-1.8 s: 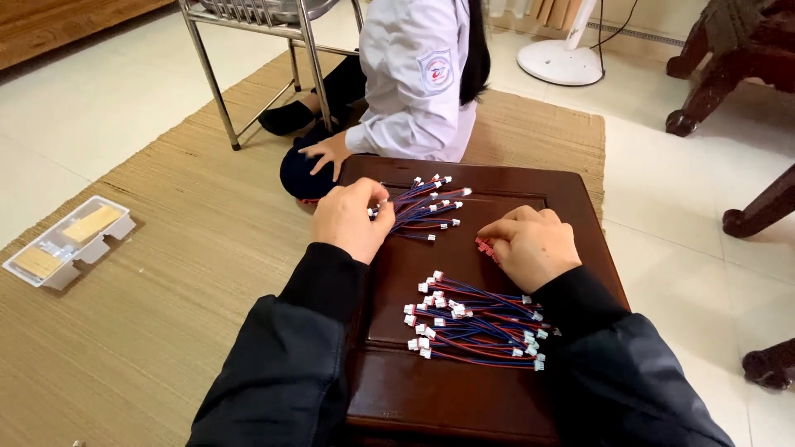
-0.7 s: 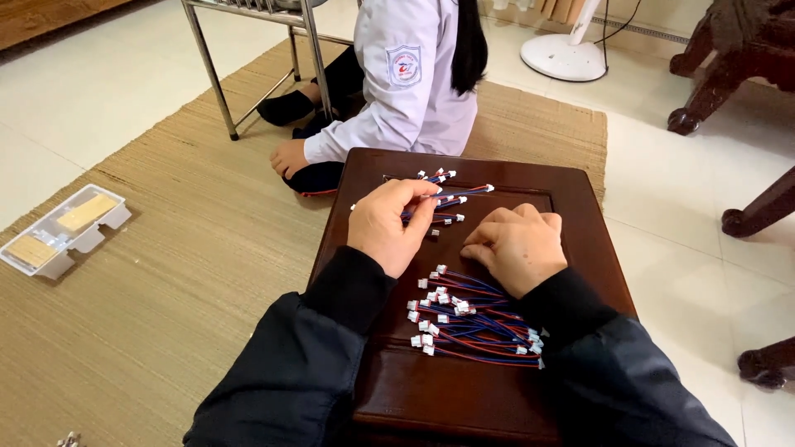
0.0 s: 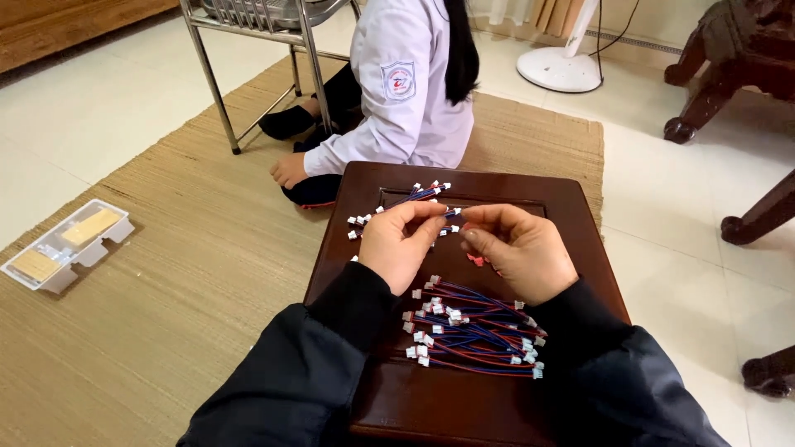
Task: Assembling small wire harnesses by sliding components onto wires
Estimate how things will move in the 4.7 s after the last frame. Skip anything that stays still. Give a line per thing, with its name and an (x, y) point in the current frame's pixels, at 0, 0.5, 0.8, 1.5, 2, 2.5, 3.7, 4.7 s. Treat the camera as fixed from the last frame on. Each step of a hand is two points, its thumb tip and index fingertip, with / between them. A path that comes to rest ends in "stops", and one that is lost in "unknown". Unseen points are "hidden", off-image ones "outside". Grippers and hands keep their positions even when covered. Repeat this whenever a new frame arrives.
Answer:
red and blue wire with white connectors: (457, 215) (455, 221) (454, 220) (459, 231) (458, 236) (457, 238) hidden hidden
left hand: (440, 225)/(445, 212) (442, 225)/(450, 213) (443, 226)/(448, 209) (447, 234)/(450, 210) (448, 235)/(449, 209) (450, 239)/(455, 209) (379, 225)/(378, 217) (411, 209)/(409, 205)
right hand: (466, 238)/(467, 217) (465, 232)/(466, 221) (459, 243)/(461, 224) (460, 242)/(457, 229) (459, 245)/(457, 231) (464, 246)/(461, 236) (473, 244)/(468, 239) (473, 243)/(478, 248)

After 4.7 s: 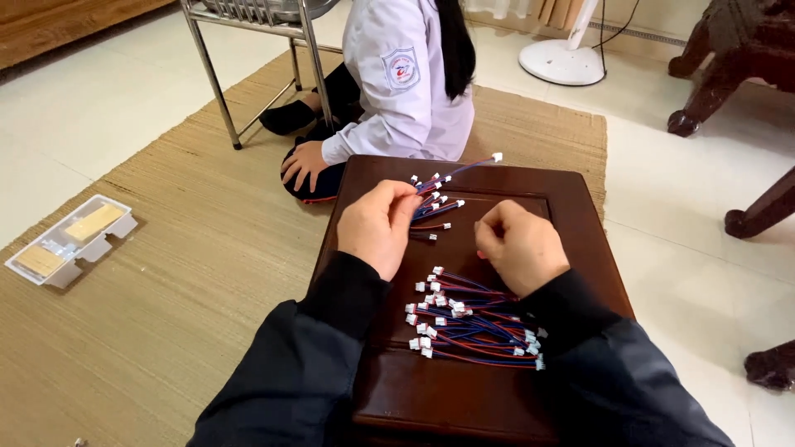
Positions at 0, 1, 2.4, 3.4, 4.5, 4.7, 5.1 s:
red and blue wire with white connectors: (457, 171) (466, 229) (463, 232) (463, 230) hidden hidden hidden
left hand: (416, 201)/(414, 197) (449, 230)/(456, 219) (452, 231)/(451, 206) (454, 229)/(458, 199) (389, 224)/(386, 217) (387, 227)/(384, 225) (388, 215)/(384, 221)
right hand: (479, 236)/(484, 241) (468, 240)/(462, 225) (465, 241)/(464, 228) (469, 235)/(469, 226) (489, 257)/(490, 250) stops

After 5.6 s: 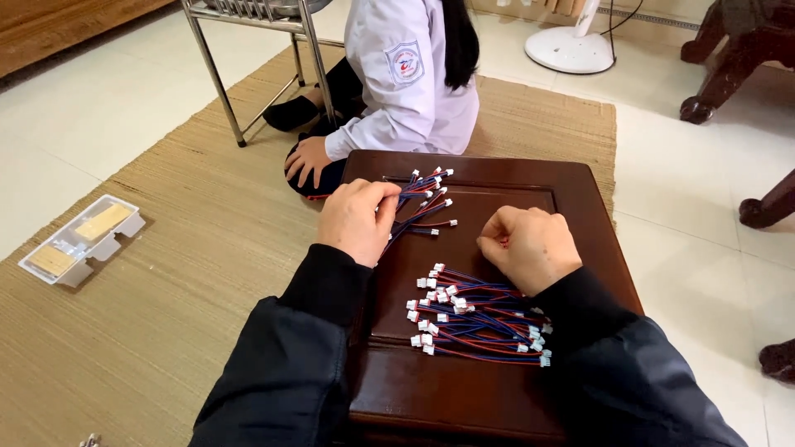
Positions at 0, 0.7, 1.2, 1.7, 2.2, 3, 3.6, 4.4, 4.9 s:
red and blue wire with white connectors: (416, 190) (419, 184) (472, 182) (488, 203) (467, 218) (467, 216) (470, 206) (467, 211) (468, 220)
left hand: (392, 201)/(396, 197) (394, 185)/(397, 183) (429, 199)/(434, 190) (449, 213)/(456, 207) (458, 227)/(463, 220) (457, 223)/(464, 217) (443, 210)/(448, 200) (445, 213)/(451, 205) (446, 214)/(450, 207)
right hand: (486, 246)/(495, 243) (488, 226)/(480, 212) (479, 220)/(478, 202) (476, 218)/(476, 210) (469, 227)/(473, 217) (472, 222)/(474, 217) (485, 223)/(481, 212) (480, 223)/(475, 214) (485, 219)/(481, 209)

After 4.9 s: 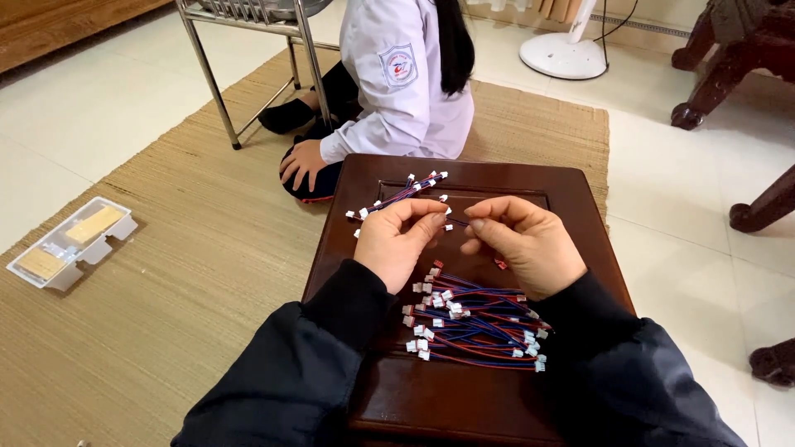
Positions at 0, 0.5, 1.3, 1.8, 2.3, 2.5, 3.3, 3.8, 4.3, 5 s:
small red plastic clip: hidden hidden (455, 228) (455, 227) (454, 225) (454, 227) (451, 227) (461, 221) (470, 215) hidden
left hand: (442, 218)/(445, 210) (443, 219)/(446, 210) (447, 224)/(448, 217) (452, 231)/(447, 220) (444, 219)/(451, 214) (443, 218)/(446, 204) (441, 219)/(444, 200) (444, 219)/(452, 211) (438, 216)/(445, 211) (448, 227)/(445, 212)
right hand: (481, 223)/(477, 212) (474, 234)/(470, 222) (464, 237)/(457, 206) (460, 240)/(455, 212) (462, 235)/(458, 221) (458, 238)/(460, 223) (454, 239)/(458, 227) (470, 223)/(472, 218) (467, 225)/(473, 203) (458, 243)/(456, 222)

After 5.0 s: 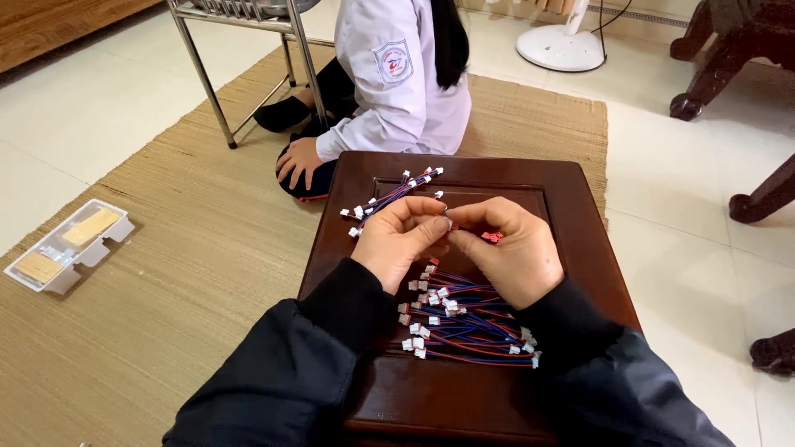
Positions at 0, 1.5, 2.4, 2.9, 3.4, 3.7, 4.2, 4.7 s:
red and blue wire with white connectors: (457, 226) (452, 231) (444, 255) hidden hidden hidden hidden hidden
left hand: (444, 224)/(440, 209) (437, 225)/(438, 206) (436, 252)/(440, 248) (435, 255)/(427, 255) (443, 226)/(446, 225) (444, 227)/(459, 224) (445, 224)/(456, 217) (455, 232)/(452, 226)
right hand: (453, 240)/(451, 219) (452, 236)/(453, 227) (458, 261)/(454, 257) (455, 264)/(451, 261) (453, 231)/(450, 237) (458, 220)/(452, 226) (457, 216)/(453, 225) (454, 218)/(456, 217)

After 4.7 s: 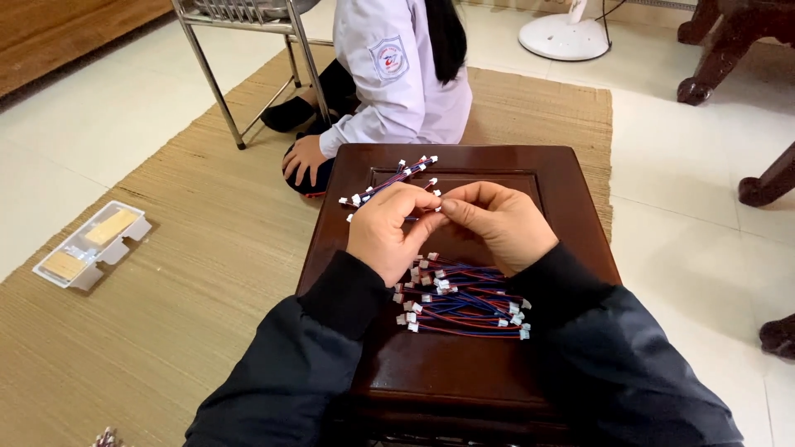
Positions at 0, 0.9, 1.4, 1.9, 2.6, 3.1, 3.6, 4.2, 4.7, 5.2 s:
bundle of red and blue wire harnesses: (462, 298) (470, 310) (465, 328) (303, 162) (258, 337) hidden hidden hidden hidden hidden
red and blue wire with white connectors: hidden hidden hidden hidden hidden hidden (392, 223) (430, 204) (445, 213) (444, 217)
small red plastic clip: hidden hidden hidden hidden hidden (483, 177) (473, 181) (447, 198) (424, 213) (421, 216)
left hand: (444, 213)/(441, 207) (436, 338)/(456, 289) (424, 340)/(438, 312) (296, 204)/(296, 171) (248, 303)/(244, 289) (355, 237)/(353, 224) (354, 237)/(353, 231) (410, 206)/(410, 185) (414, 202)/(420, 205) (416, 201)/(423, 213)
right hand: (445, 202)/(448, 201) (480, 187)/(472, 177) (479, 191)/(473, 181) unknown

